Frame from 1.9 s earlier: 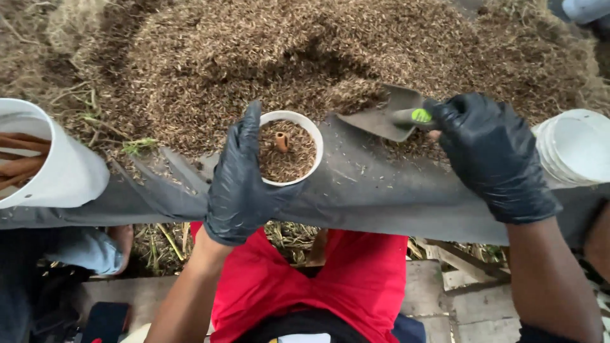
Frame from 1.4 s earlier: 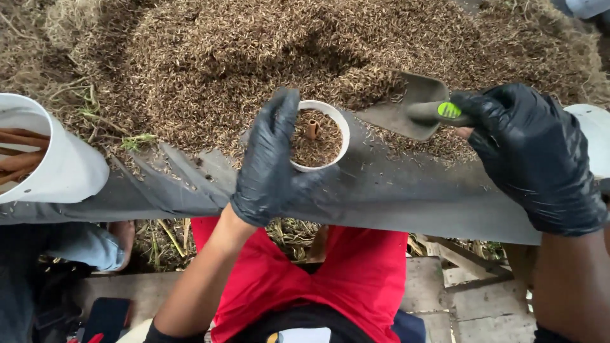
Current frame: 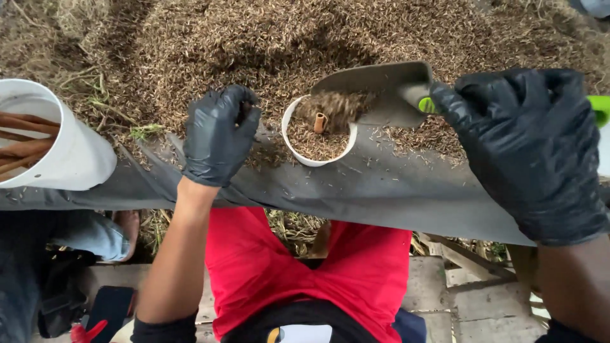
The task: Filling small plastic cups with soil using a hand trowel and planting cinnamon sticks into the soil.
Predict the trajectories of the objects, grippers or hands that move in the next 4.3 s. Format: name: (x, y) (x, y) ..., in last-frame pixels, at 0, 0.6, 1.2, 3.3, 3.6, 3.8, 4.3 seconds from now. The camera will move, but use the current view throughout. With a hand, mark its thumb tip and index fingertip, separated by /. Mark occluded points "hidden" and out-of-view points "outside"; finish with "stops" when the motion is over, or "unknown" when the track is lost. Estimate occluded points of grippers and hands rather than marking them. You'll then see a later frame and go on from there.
hand trowel with gray and green handle: (405, 97) (407, 113) (400, 106) stops
left hand: (251, 104)/(255, 105) (325, 164)/(318, 80) (324, 172)/(325, 92) (287, 141)/(300, 119) (316, 163)/(315, 144) (319, 168)/(315, 146) (308, 169)/(298, 113)
right hand: (441, 108)/(471, 89) (435, 131)/(460, 117) (335, 158)/(330, 99) (329, 190)/(327, 136) (326, 192)/(324, 143) (339, 177)/(329, 139) (348, 153)/(351, 101)

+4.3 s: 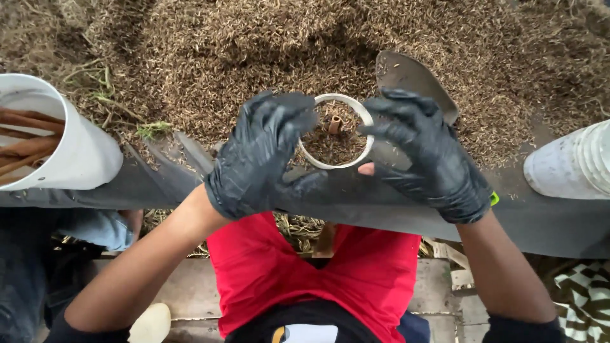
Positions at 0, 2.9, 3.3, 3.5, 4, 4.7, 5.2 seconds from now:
small white plastic cup with cinnamon stick: (335, 131) outside outside hidden hidden hidden hidden
left hand: (325, 176)/(317, 117) (284, 184)/(256, 148) (293, 179)/(257, 140) (291, 179)/(272, 148) (243, 144)/(242, 124) (91, 191)/(90, 173) (143, 199)/(149, 182)
right hand: (366, 160)/(374, 106) outside unknown

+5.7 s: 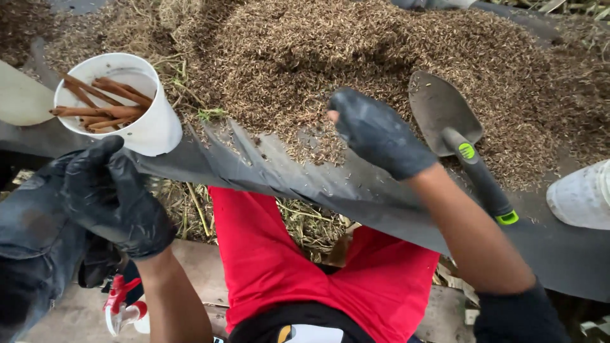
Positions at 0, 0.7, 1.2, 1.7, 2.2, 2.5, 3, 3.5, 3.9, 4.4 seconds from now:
hand trowel with gray and green handle: (455, 138) (455, 138) (455, 138) (455, 138) (455, 138) (455, 138) (455, 138) (458, 144) (481, 200) (427, 138)
small white plastic cup with drainage holes: hidden hidden hidden hidden (369, 160) (324, 119) (348, 122) (350, 112) (350, 112) (336, 105)
left hand: (114, 156)/(113, 146) (149, 152)/(153, 138) (199, 151)/(202, 142) (251, 153)/(253, 144) (300, 171)/(296, 147) (300, 171)/(297, 147) (289, 163)/(285, 141) (279, 199)/(275, 194) (329, 157)/(322, 118) (328, 146)/(321, 125)
right hand: (332, 117)/(332, 116) (374, 223)/(352, 189) unknown

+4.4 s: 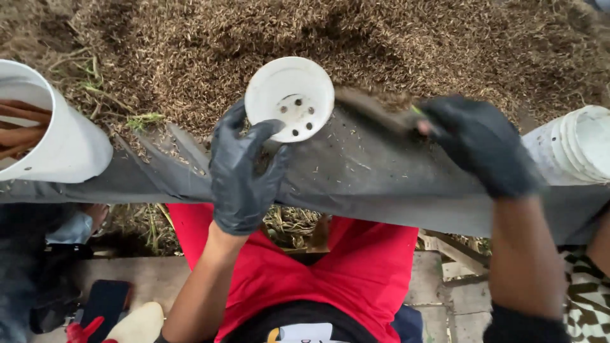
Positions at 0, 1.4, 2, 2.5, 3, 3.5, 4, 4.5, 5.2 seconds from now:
hand trowel with gray and green handle: (393, 115) (378, 88) (411, 87) (364, 105) (427, 45) outside (406, 59) (429, 112) (369, 119)
small white plastic cup with drainage holes: (290, 100) (296, 131) (297, 130) (300, 130) (299, 132) (302, 132) (301, 132) (300, 131) (264, 132)
left hand: (288, 147)/(277, 123) (308, 164)/(264, 114) (305, 165)/(257, 114) (307, 162)/(257, 114) (306, 164)/(259, 116) (307, 163)/(263, 114) (310, 166)/(263, 115) (308, 169)/(290, 132) (273, 171)/(250, 148)
right hand: (420, 125)/(414, 109) (393, 87)/(396, 75) (441, 92)/(438, 65) (445, 85)/(462, 32) (479, 37)/(488, 29) (454, 4)/outside (441, 71)/(429, 46) (473, 130)/(450, 101) (395, 127)/(390, 111)

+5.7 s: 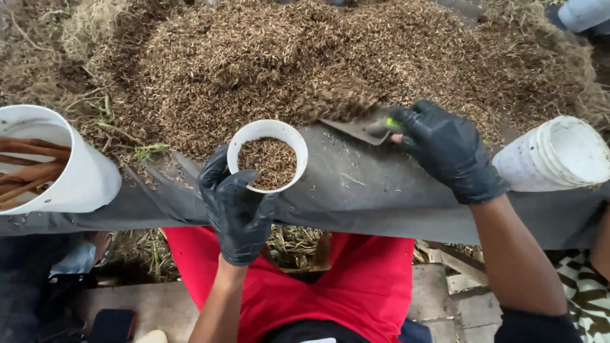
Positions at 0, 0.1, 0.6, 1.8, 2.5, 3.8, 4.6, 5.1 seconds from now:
hand trowel with gray and green handle: (374, 127) (363, 123) (362, 116) (423, 86) (389, 151) (390, 112) (398, 98) (395, 118)
small white plastic cup with drainage holes: (268, 157) (269, 158) (298, 161) (313, 153) (312, 153) (305, 154) (307, 157) (313, 150)
left hand: (274, 192)/(252, 173) (277, 190)/(255, 173) (296, 187)/(282, 169) (316, 187)/(285, 146) (327, 183)/(305, 141) (325, 179)/(279, 120) (323, 181)/(279, 126) (334, 184)/(288, 125)
right hand: (387, 141)/(389, 114) (382, 133)/(385, 106) (381, 131)/(386, 107) (484, 81)/(468, 54) (411, 162)/(409, 142) (428, 107)/(421, 86) (439, 94)/(457, 88) (420, 130)/(428, 107)

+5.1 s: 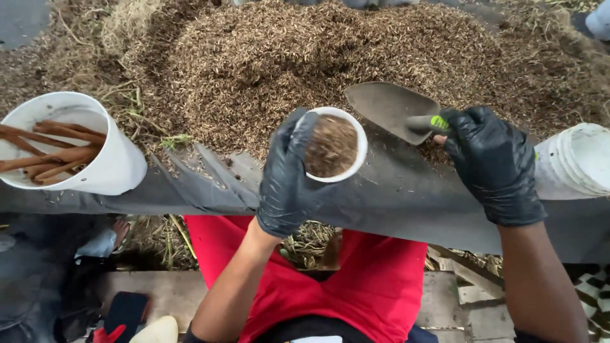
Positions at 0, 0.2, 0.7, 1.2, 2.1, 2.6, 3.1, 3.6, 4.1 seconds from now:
hand trowel with gray and green handle: (413, 120) (414, 115) (396, 122) (395, 151) (420, 117) (406, 121) (452, 127) (414, 140) (402, 133)
small white plastic cup with drainage holes: (331, 145) (339, 148) (333, 141) (293, 128) (311, 142) (332, 150) (350, 144) (346, 154) (342, 145)
left hand: (349, 180)/(310, 119) (355, 191)/(316, 118) (352, 171)/(323, 101) (313, 155)/(271, 98) (324, 167)/(289, 108) (344, 167)/(309, 107) (361, 167)/(326, 104) (364, 192)/(343, 124) (346, 184)/(325, 119)
right hand: (437, 134)/(447, 110) (437, 130)/(448, 109) (415, 137)/(425, 117) (420, 162)/(414, 142) (451, 125)/(458, 100) (448, 120)/(446, 107) (464, 150)/(494, 129) (433, 153)/(433, 135) (419, 148)/(433, 136)

